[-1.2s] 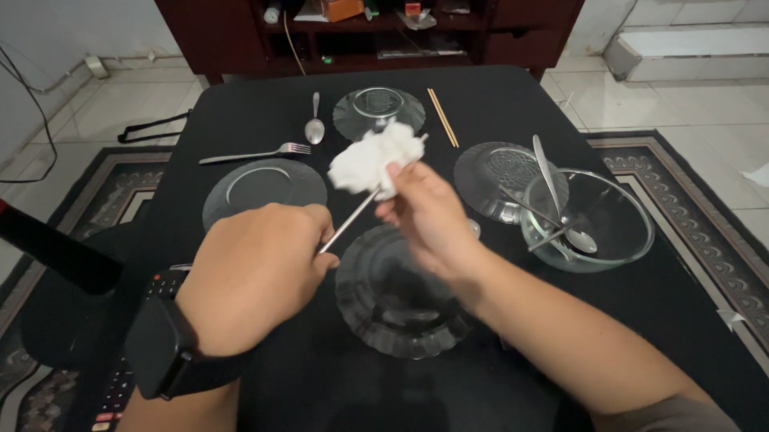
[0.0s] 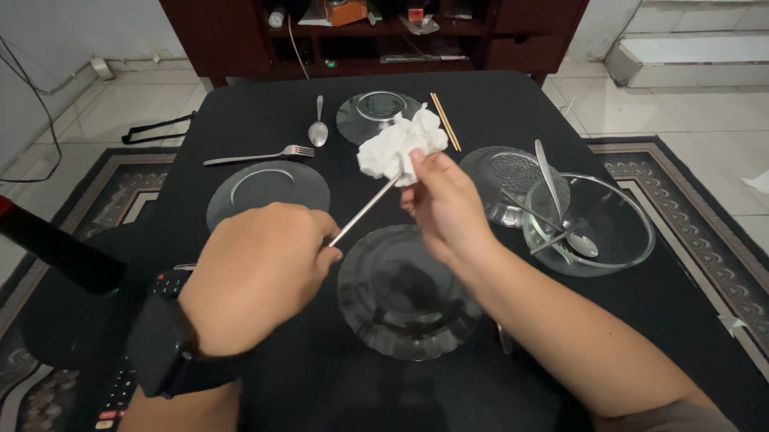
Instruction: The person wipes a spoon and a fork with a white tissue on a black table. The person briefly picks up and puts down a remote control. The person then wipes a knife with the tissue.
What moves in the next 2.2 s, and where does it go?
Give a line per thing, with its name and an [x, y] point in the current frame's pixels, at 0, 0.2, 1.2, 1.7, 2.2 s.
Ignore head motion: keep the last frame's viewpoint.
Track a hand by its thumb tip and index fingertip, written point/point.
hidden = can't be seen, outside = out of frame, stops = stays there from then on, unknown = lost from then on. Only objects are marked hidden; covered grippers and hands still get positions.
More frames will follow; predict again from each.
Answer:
white tissue: [400, 144] [356, 181] [409, 140] [350, 190] [352, 186]
right hand: [410, 157]/[416, 174] [369, 192]/[369, 199] [422, 146]/[425, 159] [362, 201]/[369, 215] [365, 200]/[370, 214]

